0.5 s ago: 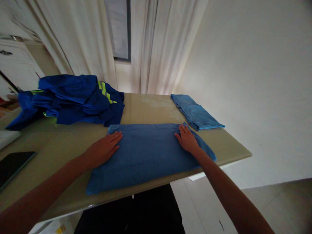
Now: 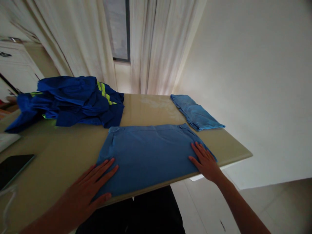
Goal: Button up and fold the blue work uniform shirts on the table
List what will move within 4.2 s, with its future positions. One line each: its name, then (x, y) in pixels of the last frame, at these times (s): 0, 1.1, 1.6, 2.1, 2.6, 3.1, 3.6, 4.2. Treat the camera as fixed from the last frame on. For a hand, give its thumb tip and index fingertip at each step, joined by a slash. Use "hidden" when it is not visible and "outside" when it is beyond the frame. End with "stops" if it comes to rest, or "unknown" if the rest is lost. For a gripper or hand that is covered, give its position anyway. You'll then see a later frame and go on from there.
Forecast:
light blue folded shirt: (151, 156) (152, 168) (156, 168) (213, 166) (201, 114) stops
left hand: (109, 194)/(117, 170) (141, 148)/(144, 143) (143, 146)/(143, 143) (186, 153)/(183, 152) (197, 136)/(197, 132) (194, 140)/(193, 140) (196, 143)/(193, 146) (191, 137)/(188, 139)
right hand: (190, 156)/(192, 144) (164, 139)/(160, 127) (195, 155)/(193, 147) (241, 131)/(238, 130) (180, 110)/(182, 104) (186, 113)/(188, 112) unknown

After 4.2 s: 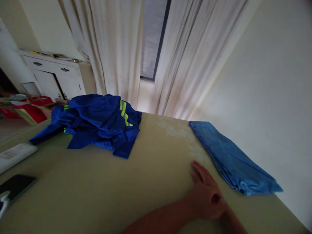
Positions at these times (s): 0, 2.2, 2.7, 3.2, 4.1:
dark blue shirt with reflective stripes: (110, 124) (168, 166) (174, 152) (164, 160) (154, 210)
right hand: (192, 172)/(189, 162) (185, 196)/(177, 177) unknown

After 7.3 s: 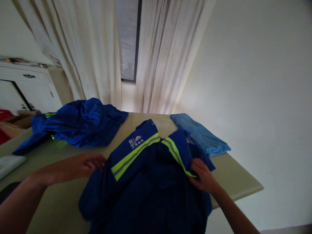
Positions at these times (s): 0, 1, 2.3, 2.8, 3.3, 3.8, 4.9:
dark blue shirt with reflective stripes: (149, 182) (165, 208) (148, 180) (142, 181) (147, 173) (149, 166) (150, 179)
left hand: (100, 167)/(105, 160) (163, 193)/(158, 163) (110, 146)/(108, 140) (101, 118)/(97, 116) (104, 134)/(101, 135) (112, 126)/(108, 130) unknown
right hand: (187, 172)/(188, 170) (183, 186)/(175, 176) (178, 155)/(182, 146) (195, 141)/(194, 141) (187, 137)/(186, 141) (191, 133)/(191, 131) (188, 159)/(189, 152)

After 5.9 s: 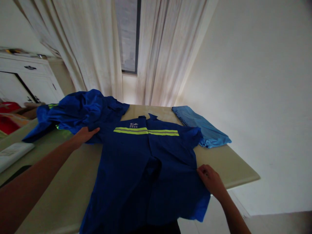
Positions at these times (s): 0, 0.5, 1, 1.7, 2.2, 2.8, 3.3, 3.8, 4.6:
dark blue shirt with reflective stripes: (149, 166) (148, 160) (150, 144) (150, 153) (150, 159) (150, 162) (148, 169) (149, 168) (147, 179)
left hand: (101, 128)/(98, 130) (124, 126)/(124, 123) (131, 121)/(130, 115) (145, 181)/(149, 180) (139, 202)/(149, 197) unknown
right hand: (198, 169)/(200, 174) (179, 136)/(184, 133) (176, 120)/(177, 116) (185, 163)/(178, 160) (184, 173)/(175, 167) (179, 182)/(169, 169) (177, 216)/(178, 219) (160, 211)/(159, 202) (158, 137)/(160, 129)

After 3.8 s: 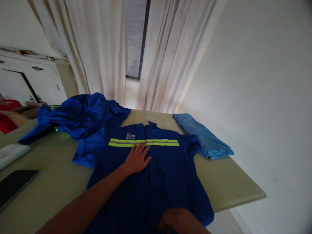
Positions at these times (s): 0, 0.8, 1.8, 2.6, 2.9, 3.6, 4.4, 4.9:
dark blue shirt with reflective stripes: (149, 179) (146, 191) (146, 190) (146, 189) (146, 189) (147, 191) stops
left hand: (151, 156)/(150, 145) (143, 143)/(141, 140) (148, 155)/(147, 154) (140, 134)/(139, 135) (139, 136)/(143, 135) (149, 138)/(147, 139) (156, 136)/(157, 137) (141, 139)/(139, 141)
right hand: (159, 231)/(159, 219) (159, 145)/(161, 136) (172, 137)/(170, 137) (178, 137)/(174, 138) (179, 137)/(172, 137) (171, 141)/(171, 137) (167, 141)/(168, 139) (170, 138)/(169, 137)

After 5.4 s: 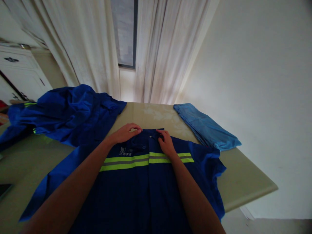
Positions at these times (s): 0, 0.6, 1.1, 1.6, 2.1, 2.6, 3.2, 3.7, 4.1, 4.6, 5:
dark blue shirt with reflective stripes: (148, 190) (147, 191) (147, 192) (147, 183) (148, 169) (150, 171) stops
left hand: (140, 133)/(142, 132) (144, 141)/(142, 138) (141, 138)/(138, 134) (137, 132)/(133, 130) (138, 122)/(135, 120) (139, 123)/(140, 122) (148, 143)/(152, 141) (148, 143)/(150, 142) stops
right hand: (159, 138)/(155, 131) (157, 137)/(156, 136) (155, 137)/(154, 132) (151, 133)/(155, 126) (150, 125)/(152, 124) (153, 141)/(152, 142) stops

